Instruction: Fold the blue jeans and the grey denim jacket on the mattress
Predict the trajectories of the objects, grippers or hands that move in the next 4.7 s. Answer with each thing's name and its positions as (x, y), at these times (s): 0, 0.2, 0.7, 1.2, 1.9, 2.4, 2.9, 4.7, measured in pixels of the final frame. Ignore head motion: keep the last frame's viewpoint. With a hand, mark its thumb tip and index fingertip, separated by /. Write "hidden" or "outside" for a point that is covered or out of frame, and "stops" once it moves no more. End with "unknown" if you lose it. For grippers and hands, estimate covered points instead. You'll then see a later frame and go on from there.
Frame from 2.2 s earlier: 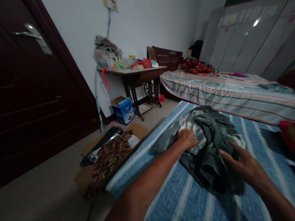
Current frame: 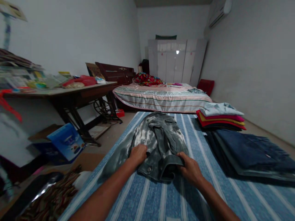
grey tie-dye denim jacket: (158, 142) (162, 140) (170, 136) (166, 139) (162, 143) (168, 142) (167, 138) (163, 153)
left hand: (142, 150)/(145, 149) (147, 125)/(149, 125) (226, 145)/(224, 140) (138, 149)/(142, 146) (130, 113)/(131, 114) (135, 133)/(136, 133) (138, 158)/(134, 160) unknown
right hand: (180, 165)/(175, 158) (180, 166)/(175, 157) (182, 166)/(177, 159) (186, 171)/(178, 153) (192, 128)/(191, 129) (199, 129)/(202, 128) (191, 180)/(184, 165) (206, 197)/(201, 203)

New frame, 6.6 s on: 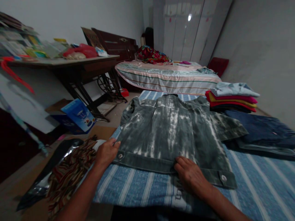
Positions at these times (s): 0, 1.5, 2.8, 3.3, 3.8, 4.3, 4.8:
grey tie-dye denim jacket: (171, 128) (169, 120) stops
right hand: (181, 169)/(176, 171) (153, 114)/(156, 112) (156, 114)/(159, 111) stops

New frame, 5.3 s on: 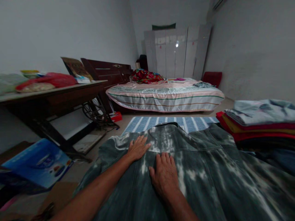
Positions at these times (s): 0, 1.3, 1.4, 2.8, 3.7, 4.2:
grey tie-dye denim jacket: (179, 172) (178, 173) (179, 173) (181, 181) (183, 199) outside
left hand: (150, 145)/(147, 139) (155, 141)/(154, 137) (155, 142)/(153, 137) unknown
right hand: (151, 167)/(157, 156) (151, 167)/(157, 155) (151, 167)/(157, 155) (152, 169)/(158, 157) outside/(141, 214) unknown

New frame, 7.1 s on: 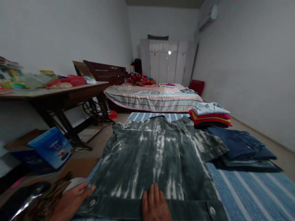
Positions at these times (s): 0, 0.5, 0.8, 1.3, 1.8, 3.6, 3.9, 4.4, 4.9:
grey tie-dye denim jacket: (158, 153) (159, 153) (160, 153) (161, 153) (157, 148) (157, 144) stops

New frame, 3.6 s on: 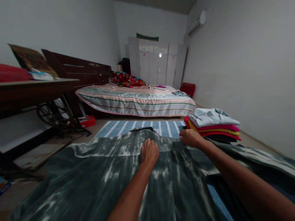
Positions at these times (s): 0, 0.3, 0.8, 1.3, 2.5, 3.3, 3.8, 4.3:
grey tie-dye denim jacket: (141, 181) (140, 179) (141, 180) (139, 181) (140, 182) (135, 182) (136, 181) (133, 180)
left hand: (155, 145)/(154, 144) (157, 148)/(154, 143) (160, 148)/(156, 142) stops

